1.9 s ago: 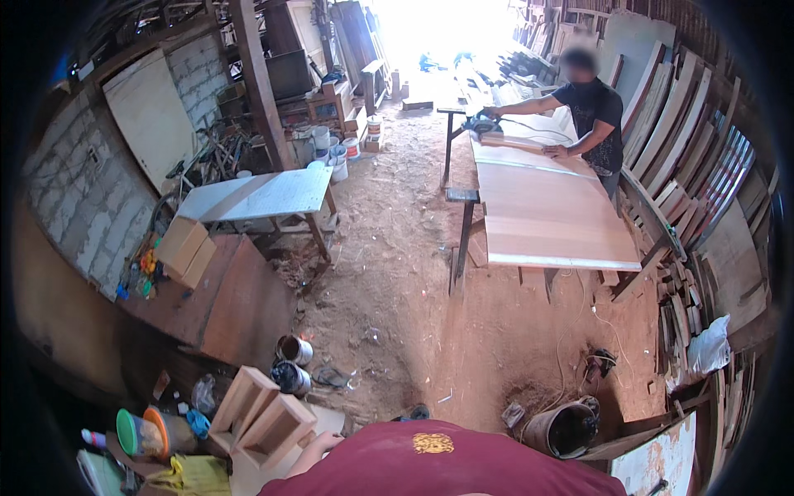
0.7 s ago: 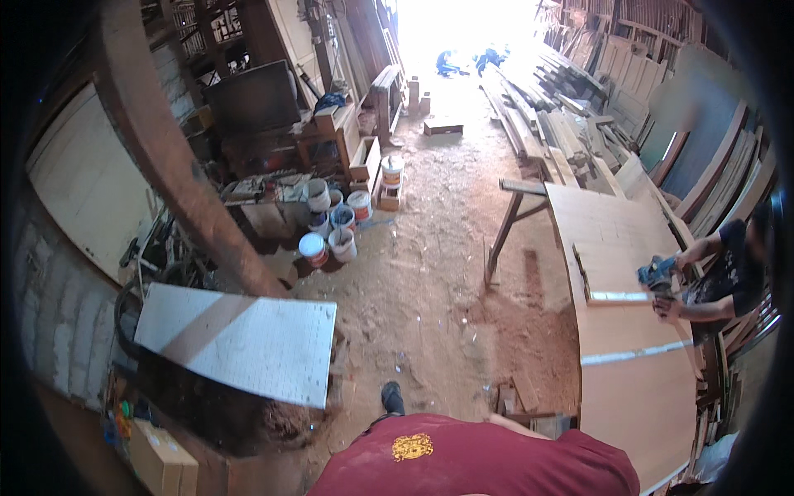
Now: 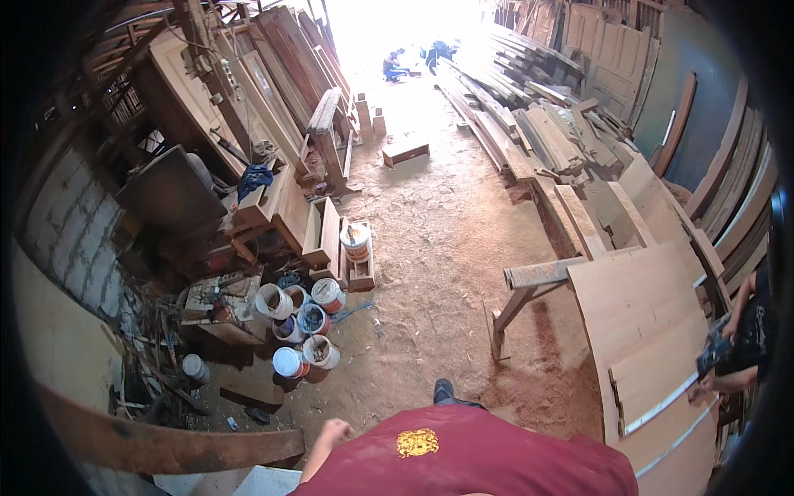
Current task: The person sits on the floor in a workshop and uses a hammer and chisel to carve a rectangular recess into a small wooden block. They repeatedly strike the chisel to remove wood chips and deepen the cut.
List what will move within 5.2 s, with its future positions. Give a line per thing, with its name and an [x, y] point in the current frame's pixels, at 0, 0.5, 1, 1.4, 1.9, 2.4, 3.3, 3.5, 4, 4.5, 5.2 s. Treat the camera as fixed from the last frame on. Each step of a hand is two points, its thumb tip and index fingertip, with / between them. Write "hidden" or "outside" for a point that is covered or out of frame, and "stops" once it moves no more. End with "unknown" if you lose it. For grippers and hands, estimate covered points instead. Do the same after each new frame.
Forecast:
left hand: [345, 423]/[345, 426] [358, 351]/[358, 358] [362, 181]/[362, 185] [391, 180]/[389, 186] [397, 166]/[397, 172] [394, 94]/[394, 95] [404, 103]/[405, 106] [382, 89]/[382, 91] [395, 92]/[395, 95] [409, 76]/[411, 79] [403, 85]/[407, 88]
right hand: [491, 430]/[495, 433] [463, 264]/[464, 268] [483, 246]/[484, 251] [483, 183]/[485, 186] [470, 132]/[472, 134] [471, 124]/[472, 127] [437, 90]/[438, 92] [435, 86]/[436, 88] [410, 78]/[412, 79] [394, 81]/[388, 84] [384, 84]/[380, 87]

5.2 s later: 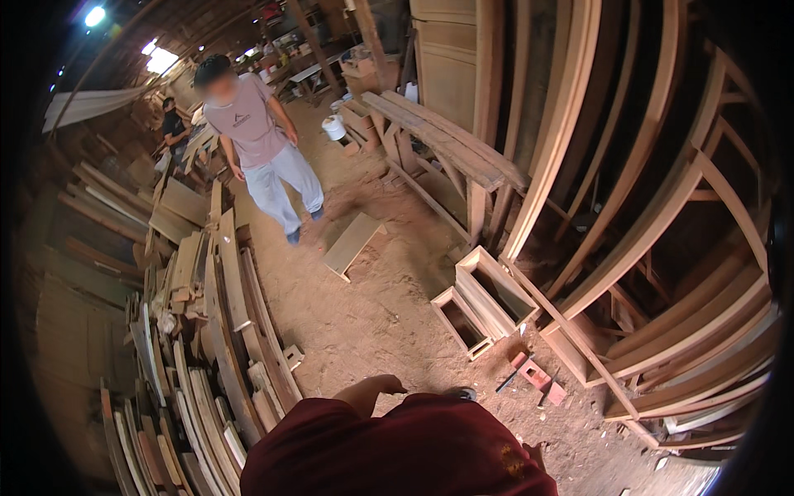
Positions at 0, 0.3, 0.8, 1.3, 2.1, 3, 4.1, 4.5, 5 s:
wood chisel: [546, 392] [546, 392] [546, 392] [546, 392] [551, 387] [541, 384] [540, 389] [554, 391] [562, 400]
left hand: [407, 393]/[397, 392] [394, 382]/[393, 380] [454, 424]/[452, 425] [469, 460]/[462, 461] [512, 388]/[508, 383] [548, 356]/[547, 363] [549, 361]/[549, 363] [549, 364]/[547, 365] [541, 367]/[538, 368]
right hand: [523, 443]/[541, 441] [523, 433]/[534, 429] [518, 458]/[518, 461] [494, 495]/outside [538, 402]/[552, 400] [532, 401]/[537, 397] [530, 405]/[531, 403] [561, 411]/[560, 405] [574, 410]/[574, 410]

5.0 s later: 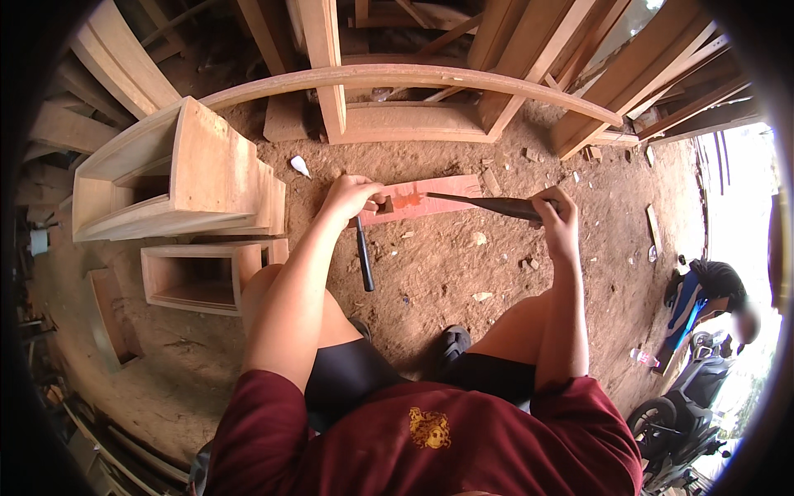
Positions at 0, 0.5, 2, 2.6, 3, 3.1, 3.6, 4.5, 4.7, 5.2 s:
black-handled hammer: [361, 238] [361, 238] [361, 238] [361, 238] [361, 238] [361, 238] [361, 238] [361, 238] [361, 238] [356, 217]
wood chisel: [491, 203] [481, 189] [484, 188] [473, 187] [473, 185] [470, 186] [462, 189] [458, 187] [458, 188] [467, 185]
left hand: [381, 189]/[379, 195] [366, 220]/[363, 222] [447, 229]/[437, 196] [449, 236]/[427, 211] [420, 242]/[408, 241] [406, 239]/[394, 238] [367, 227]/[363, 221] [366, 236]/[348, 229] [369, 246]/[352, 238] [349, 207]/[351, 221]
right hand: [533, 197]/[531, 198] [488, 186]/[494, 181] [490, 186]/[495, 180] [481, 182]/[486, 178] [484, 173]/[489, 172] [480, 174]/[484, 173] [468, 182]/[474, 178] [468, 170]/[474, 171] [467, 169]/[474, 170] [467, 176]/[480, 169]

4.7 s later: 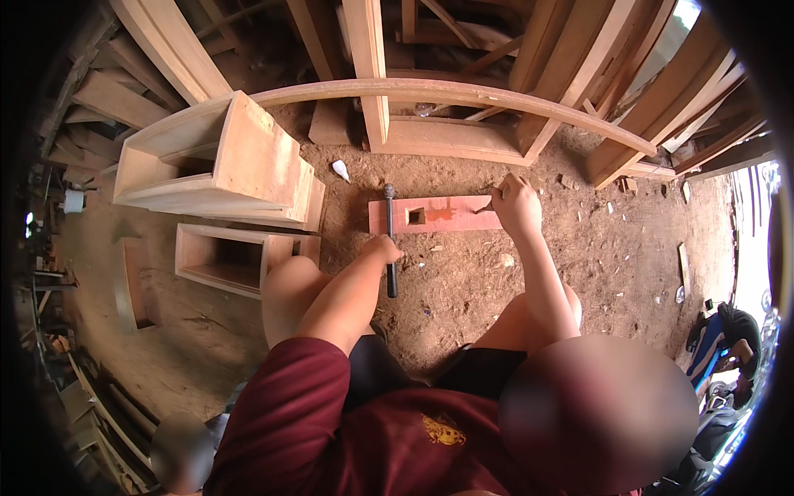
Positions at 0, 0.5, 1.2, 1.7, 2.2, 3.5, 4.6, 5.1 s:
black-handled hammer: [390, 233] [393, 223] [489, 237] [516, 243] [521, 229] [568, 236] [546, 230] [549, 237]
wood chisel: [489, 206] [499, 205] [499, 218] [498, 228] [495, 220] [512, 211] [508, 218] [512, 231]
left hand: [399, 254]/[384, 245] [384, 214]/[384, 228] [477, 244]/[469, 233] [408, 194]/[406, 196] [410, 241]/[408, 220] [411, 240]/[405, 205] [418, 267]/[422, 228] [407, 266]/[415, 228]
right hand: [498, 188]/[505, 190] [498, 195]/[511, 189] [465, 209]/[463, 230] [522, 216]/[514, 225] [523, 204]/[516, 219] [547, 203]/[536, 222] [541, 200]/[532, 223] [544, 209]/[534, 232]

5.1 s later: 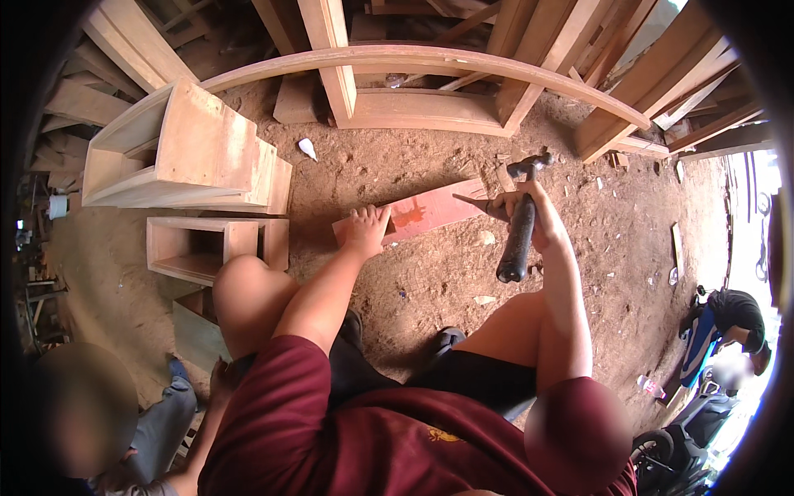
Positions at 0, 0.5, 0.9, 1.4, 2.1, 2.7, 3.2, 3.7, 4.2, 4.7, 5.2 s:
black-handled hammer: [524, 213] [516, 204] [480, 189] [500, 173] [474, 186] [514, 169] [543, 175] [508, 187] [497, 192] [486, 187] [486, 197]
wood chisel: [488, 206] [484, 204] [482, 196] [479, 188] [463, 198] hidden hidden [474, 194] [465, 194] [462, 196] hidden
low wooden stool: [201, 325] [201, 325] [201, 325] [201, 325] [201, 325] [266, 403] [254, 404] [267, 384] [239, 376] [198, 361] hidden
left hand: [380, 246]/[387, 205] [382, 237]/[375, 230] [232, 273]/[233, 263] [287, 362]/[263, 371] [324, 390]/[318, 393] [233, 372]/[222, 376] [235, 370]/[225, 373] [284, 399]/[267, 400] [281, 369]/[277, 363] [251, 342]/[250, 337] [360, 305]/[345, 288]
right hand: [524, 182]/[512, 207] [513, 173]/[499, 196] [482, 170]/[479, 190] [498, 149]/[492, 168] [466, 161]/[472, 186] [486, 151]/[490, 169] [495, 147]/[501, 163] [490, 161]/[502, 181] [484, 163]/[488, 188] [473, 162]/[475, 184] [474, 177]/[471, 192]

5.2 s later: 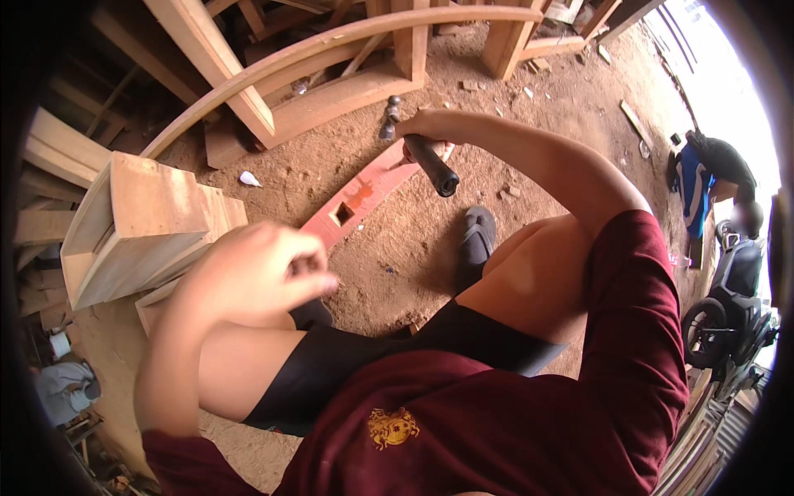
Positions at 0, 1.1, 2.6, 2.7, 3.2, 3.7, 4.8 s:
reddish wooden block with square hole: [360, 197] [360, 197] [364, 201] [352, 194] [346, 184] [362, 197] [360, 232]
black-handled hammer: [416, 145] [416, 150] [407, 129] [403, 122] [392, 137] [376, 185] [389, 153]
wood chisel: hidden hidden [379, 150] [375, 146] [367, 158] [364, 201] [377, 186]
left hand: [322, 276]/[306, 269] [486, 244]/[485, 218] [341, 236]/[330, 224] [321, 225]/[314, 225] [339, 242]/[305, 216] [347, 223]/[336, 220] [384, 196]/[382, 189]
right hand: [396, 132]/[402, 148] [409, 128]/[424, 154] [380, 122]/[391, 141] [378, 113]/[389, 134] [366, 130]/[377, 148] [352, 184]/[372, 192] [364, 147]/[372, 165]

